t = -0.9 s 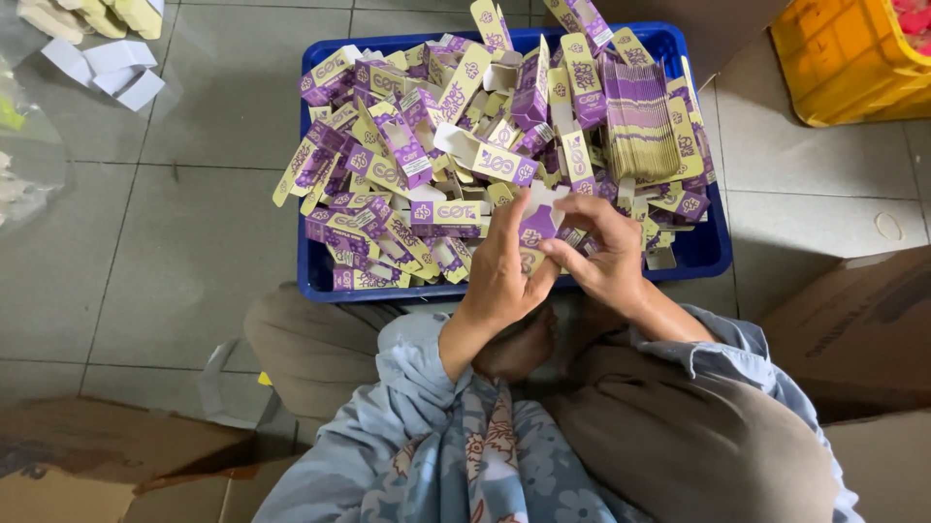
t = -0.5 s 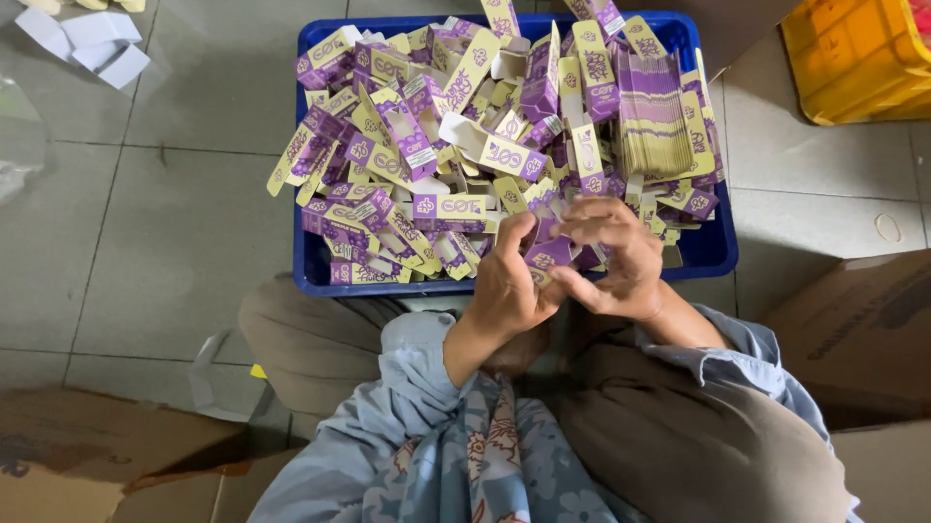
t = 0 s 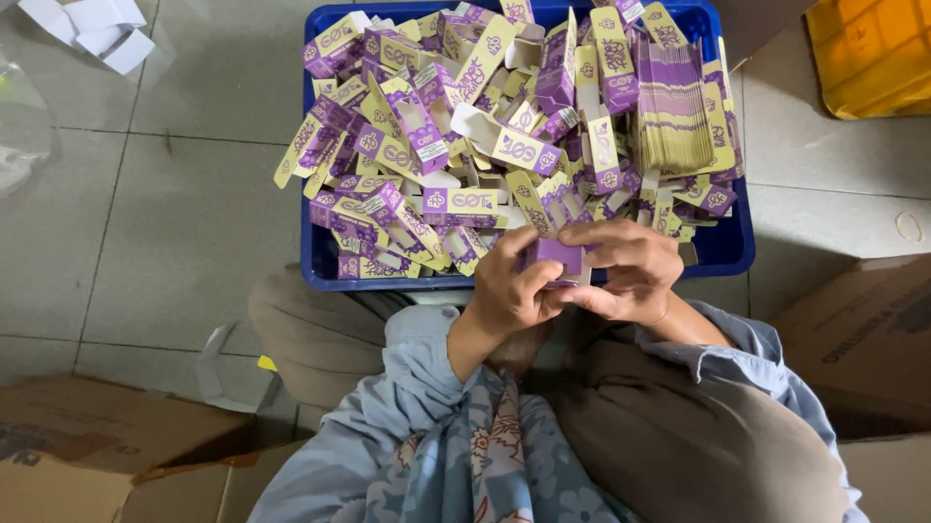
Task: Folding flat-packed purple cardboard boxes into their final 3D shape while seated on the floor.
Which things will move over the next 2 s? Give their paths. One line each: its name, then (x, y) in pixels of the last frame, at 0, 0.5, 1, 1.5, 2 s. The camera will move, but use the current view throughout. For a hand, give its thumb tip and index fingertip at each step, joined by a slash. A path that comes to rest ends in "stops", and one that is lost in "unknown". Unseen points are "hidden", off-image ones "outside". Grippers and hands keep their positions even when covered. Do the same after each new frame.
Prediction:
small purple cardboard box: (559, 260) (546, 268) (552, 269) (553, 272) (550, 277)
left hand: (573, 297)/(556, 265) (567, 302)/(543, 277) (571, 304)/(543, 285) (563, 275)/(557, 283) (558, 266)/(543, 244)
right hand: (564, 296)/(594, 262) (560, 293)/(567, 267) (571, 299)/(561, 283) (580, 283)/(584, 269) (558, 299)/(555, 266)

